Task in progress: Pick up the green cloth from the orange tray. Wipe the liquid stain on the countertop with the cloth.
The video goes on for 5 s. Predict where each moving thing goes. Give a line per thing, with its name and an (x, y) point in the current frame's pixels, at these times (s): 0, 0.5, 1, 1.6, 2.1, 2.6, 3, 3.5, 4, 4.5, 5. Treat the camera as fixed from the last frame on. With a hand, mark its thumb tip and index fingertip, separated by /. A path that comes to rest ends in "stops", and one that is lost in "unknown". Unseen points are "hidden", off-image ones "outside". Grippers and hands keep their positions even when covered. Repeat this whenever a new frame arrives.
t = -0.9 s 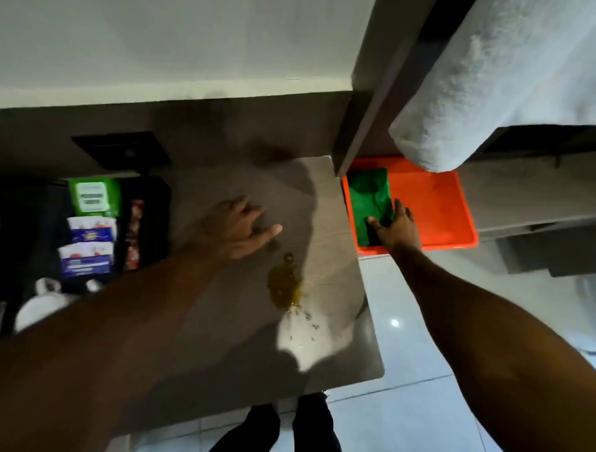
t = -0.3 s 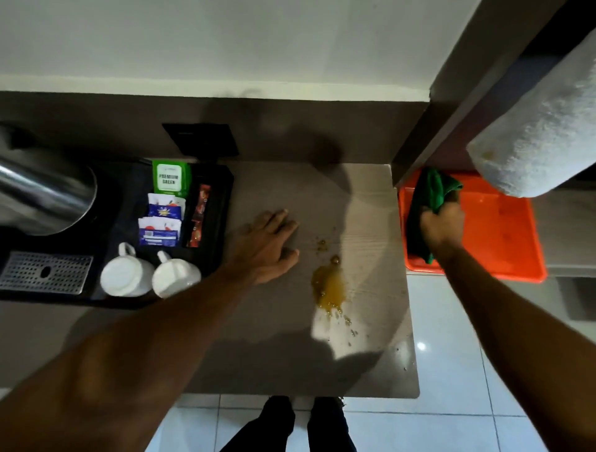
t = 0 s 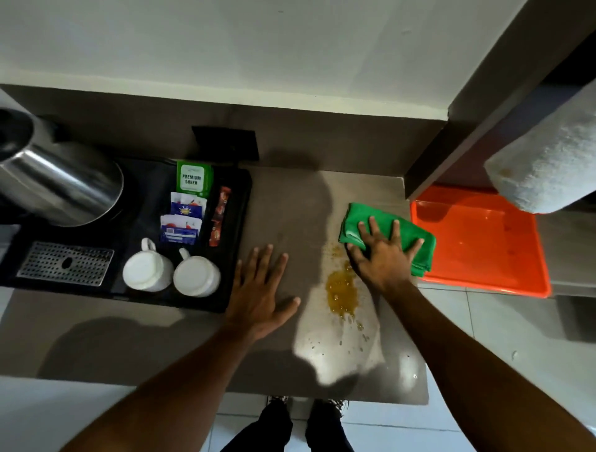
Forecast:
green cloth: (387, 238) (374, 220) (340, 196) (331, 230) (346, 253) (359, 287) (349, 295) (391, 332) (372, 343) (394, 377) (327, 256)
left hand: (297, 298)/(283, 254) (296, 301)/(281, 258) (297, 301)/(282, 257) (297, 305)/(283, 260) (295, 306)/(282, 260) (294, 305)/(281, 260) (293, 303)/(280, 260) (292, 306)/(278, 265) (291, 306)/(279, 267) (290, 307)/(279, 267) (282, 297)/(275, 264)
right hand: (349, 245)/(358, 222) (340, 217)/(353, 197) (315, 204)/(318, 184) (309, 252)/(303, 230) (322, 269)/(319, 242) (327, 308)/(328, 277) (319, 305)/(325, 277) (364, 344)/(369, 312) (344, 353)/(348, 319) (353, 392)/(364, 353) (289, 262)/(294, 237)

